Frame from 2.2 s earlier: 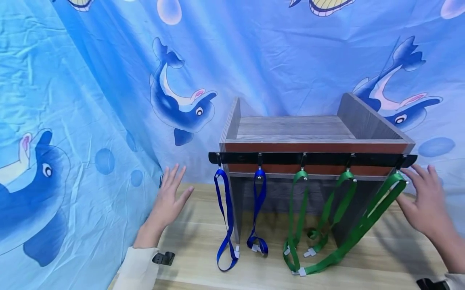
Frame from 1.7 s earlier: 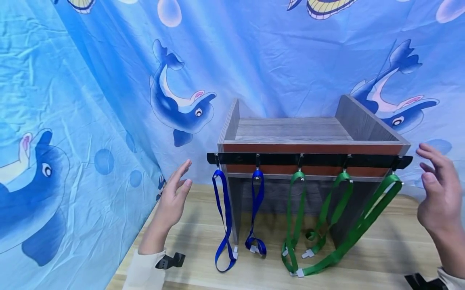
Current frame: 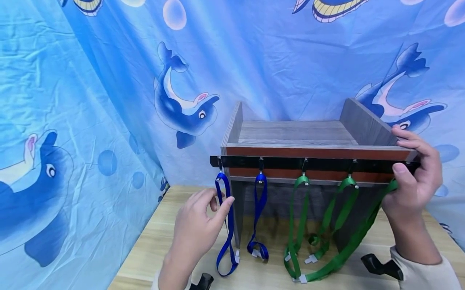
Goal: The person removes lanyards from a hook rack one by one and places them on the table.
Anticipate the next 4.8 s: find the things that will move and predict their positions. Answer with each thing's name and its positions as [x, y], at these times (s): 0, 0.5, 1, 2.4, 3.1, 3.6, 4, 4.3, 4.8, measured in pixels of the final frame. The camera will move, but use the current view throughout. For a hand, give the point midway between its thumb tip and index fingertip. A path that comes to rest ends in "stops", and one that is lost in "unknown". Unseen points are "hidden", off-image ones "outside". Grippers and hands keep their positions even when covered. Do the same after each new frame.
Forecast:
blue lanyard: [228, 223] [228, 223] [228, 223] [196, 198] [181, 183] [177, 179] [174, 174] stops
left hand: [221, 207] [224, 208] [222, 211] [182, 171] [169, 157] [165, 158] [163, 159] [167, 161] [170, 165]

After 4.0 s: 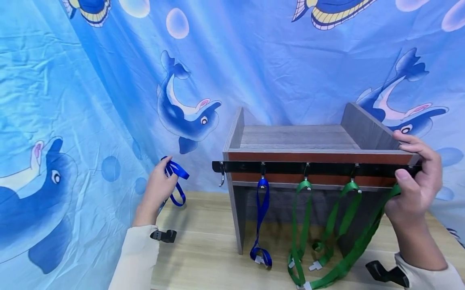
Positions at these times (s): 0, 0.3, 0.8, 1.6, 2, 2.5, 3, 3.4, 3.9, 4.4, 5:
blue lanyard: [177, 179] [173, 179] [176, 180] [182, 201] [183, 202] [183, 205] [176, 205] stops
left hand: [165, 164] [169, 166] [172, 170] [175, 193] [175, 200] [174, 201] [187, 202] [199, 200] [223, 215] [246, 207] [267, 204]

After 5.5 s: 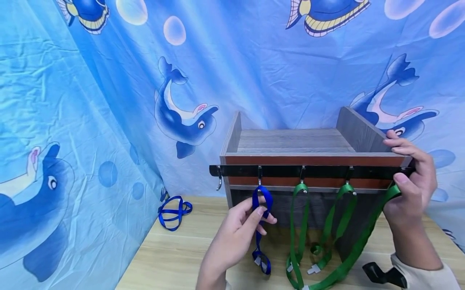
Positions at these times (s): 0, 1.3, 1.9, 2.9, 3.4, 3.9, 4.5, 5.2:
blue lanyard: [262, 222] [227, 231] [203, 227] [205, 200] [200, 195] [204, 188] [206, 206] [208, 219]
left hand: [264, 204] [221, 207] [194, 199] [191, 175] [193, 171] [198, 167] [203, 191] [205, 224]

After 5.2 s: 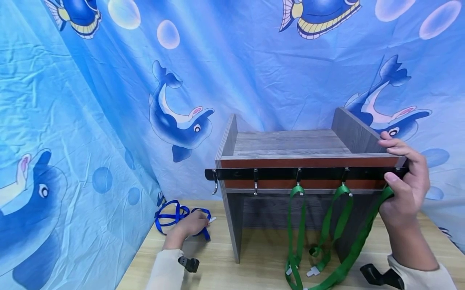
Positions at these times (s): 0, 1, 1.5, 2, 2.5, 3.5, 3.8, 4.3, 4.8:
blue lanyard: [204, 223] [205, 214] [206, 214] [200, 220] stops
left hand: [202, 228] [197, 207] [195, 209] [206, 215] [221, 222] [276, 228] [284, 222] [297, 216] [302, 213]

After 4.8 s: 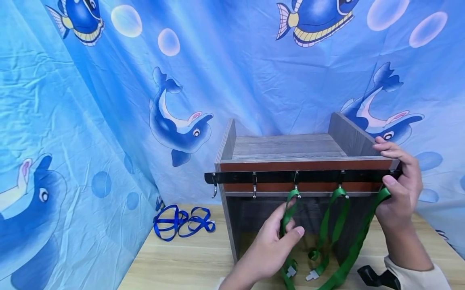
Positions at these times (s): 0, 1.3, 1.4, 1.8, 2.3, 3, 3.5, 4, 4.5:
green lanyard: [288, 234] [280, 229] [279, 228] [283, 223] [278, 240] [247, 240] [220, 232] [195, 235] [181, 230]
left hand: [300, 215] [281, 214] [282, 212] [283, 212] [277, 216] [242, 216] [213, 215] [189, 213] [170, 209]

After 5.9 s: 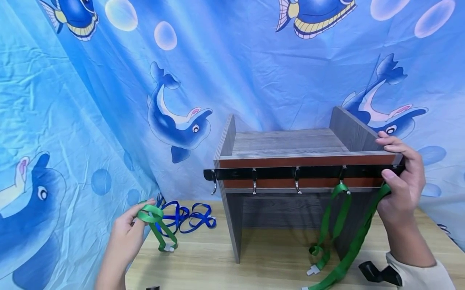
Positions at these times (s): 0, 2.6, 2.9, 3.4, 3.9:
green lanyard: [158, 225] hidden [156, 246] stops

